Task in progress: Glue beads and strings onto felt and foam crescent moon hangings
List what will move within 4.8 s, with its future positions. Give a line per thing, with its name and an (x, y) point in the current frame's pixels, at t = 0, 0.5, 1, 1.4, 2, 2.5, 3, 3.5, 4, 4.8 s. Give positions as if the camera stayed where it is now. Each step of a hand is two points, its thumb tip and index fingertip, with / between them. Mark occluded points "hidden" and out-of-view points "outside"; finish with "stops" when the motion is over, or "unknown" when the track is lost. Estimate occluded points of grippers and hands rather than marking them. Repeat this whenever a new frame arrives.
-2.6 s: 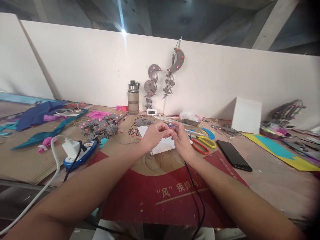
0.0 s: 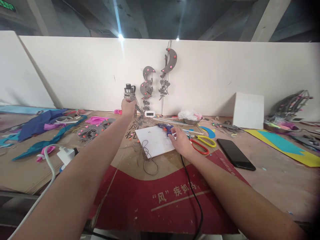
grey crescent moon hanging with strings: (133, 101) (165, 124) (159, 122) (159, 125) (160, 135) (158, 129) (159, 135) (164, 136) (163, 137) (158, 128)
left hand: (137, 104)/(132, 102) (168, 114)/(158, 108) unknown
right hand: (169, 134)/(170, 131) (165, 131)/(167, 122) (169, 123)/(165, 131) (166, 128)/(167, 131) (165, 132)/(165, 133) (165, 137)/(167, 146) (165, 133)/(164, 134) (172, 126)/(172, 126) (169, 130)/(168, 133) (171, 129)/(169, 128)

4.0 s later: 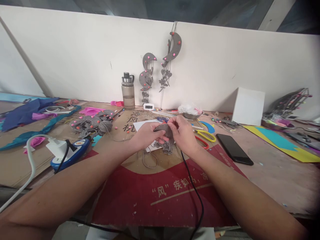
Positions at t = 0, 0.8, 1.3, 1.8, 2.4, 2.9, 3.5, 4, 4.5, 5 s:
grey crescent moon hanging with strings: (165, 129) (160, 120) (160, 123) (160, 122) (159, 122) (163, 126) (160, 121) (155, 116) stops
scissors with red and yellow handles: (203, 137) (203, 137) (197, 136) (215, 133) (176, 129) (176, 130) (180, 131) (176, 133) (177, 132) (179, 132)
left hand: (168, 133)/(169, 133) (156, 117)/(153, 116) (157, 122)/(155, 121) (156, 121)/(155, 119) (154, 119)/(154, 118) (157, 122)/(158, 121) (152, 119)/(153, 119) (148, 113)/(150, 114) stops
right hand: (171, 123)/(169, 126) (173, 121)/(171, 120) (201, 142)/(199, 134) (217, 136)/(212, 124) (179, 133)/(177, 121) (179, 134)/(177, 123) (182, 133)/(179, 122) (179, 137)/(177, 126) (182, 138)/(177, 128) (181, 135)/(178, 125)

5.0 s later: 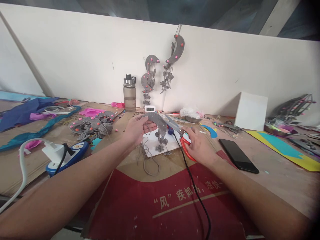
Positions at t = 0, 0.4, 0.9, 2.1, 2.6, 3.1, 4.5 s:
grey crescent moon hanging with strings: (158, 121) (158, 121) (158, 121) (161, 125) (149, 94) (157, 130) (155, 134)
scissors with red and yellow handles: (182, 137) (180, 138) (182, 138) (179, 136) (199, 128) (198, 138) (195, 126)
left hand: (149, 117)/(152, 118) (150, 117)/(153, 118) (148, 117)/(149, 117) (156, 123)/(158, 123) (132, 97)/(133, 95) (153, 132)/(149, 128) (145, 130)/(141, 134)
right hand: (184, 139)/(181, 129) (184, 143)/(179, 132) (184, 140)/(181, 131) (185, 143)/(179, 132) (193, 127)/(196, 125) (195, 138)/(200, 134) (166, 146)/(162, 142)

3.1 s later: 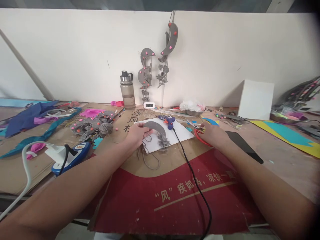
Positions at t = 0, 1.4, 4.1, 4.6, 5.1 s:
scissors with red and yellow handles: (198, 132) (192, 123) stops
blue hot glue gun: (169, 121) (169, 121) (173, 109) (172, 113) (165, 109)
left hand: (152, 128)/(148, 125) (144, 127)/(141, 131) (132, 128)/(132, 130) (138, 135)/(136, 136) (138, 136)/(136, 137)
right hand: (196, 132)/(201, 127) (166, 142)/(161, 138) (174, 119)/(173, 120) (171, 125)/(172, 119) (167, 122)/(167, 115)

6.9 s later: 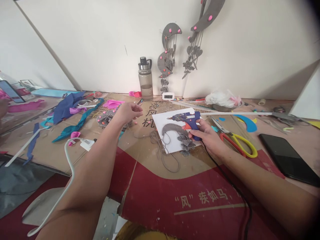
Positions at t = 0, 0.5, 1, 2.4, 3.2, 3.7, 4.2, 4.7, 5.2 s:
blue hot glue gun: (189, 119) (191, 117) (187, 124) (185, 124) (185, 125) (184, 126) (186, 124) (185, 125) (190, 119)
small orange-pink bead: (142, 111) (157, 117) (158, 121) (158, 122) (158, 122) (159, 123) (158, 124) (160, 125) (162, 127)
left hand: (145, 115)/(142, 113) (158, 121)/(157, 120) (160, 123)/(159, 122) (161, 124)/(159, 123) (161, 125)/(159, 124) (161, 125)/(160, 124) (162, 126)/(160, 125) (162, 127)/(160, 127) (163, 129)/(162, 128)
right hand: (190, 130)/(192, 125) (193, 128)/(194, 123) (189, 133)/(188, 128) (187, 134)/(186, 129) (188, 134)/(185, 126) (188, 135)/(184, 129) (187, 132)/(186, 128) (188, 134)/(186, 130) (191, 128)/(193, 126)

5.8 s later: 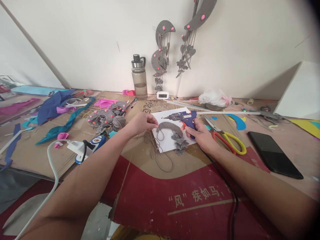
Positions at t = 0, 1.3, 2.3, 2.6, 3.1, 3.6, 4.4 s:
small pink bead: hidden (130, 123) hidden hidden hidden hidden (138, 110)
left hand: (158, 127)/(157, 127) (159, 126)/(157, 126) (156, 120)/(154, 123) (151, 128)/(149, 128) (152, 130)/(152, 128) (150, 129)/(149, 128) (142, 114)/(141, 111)

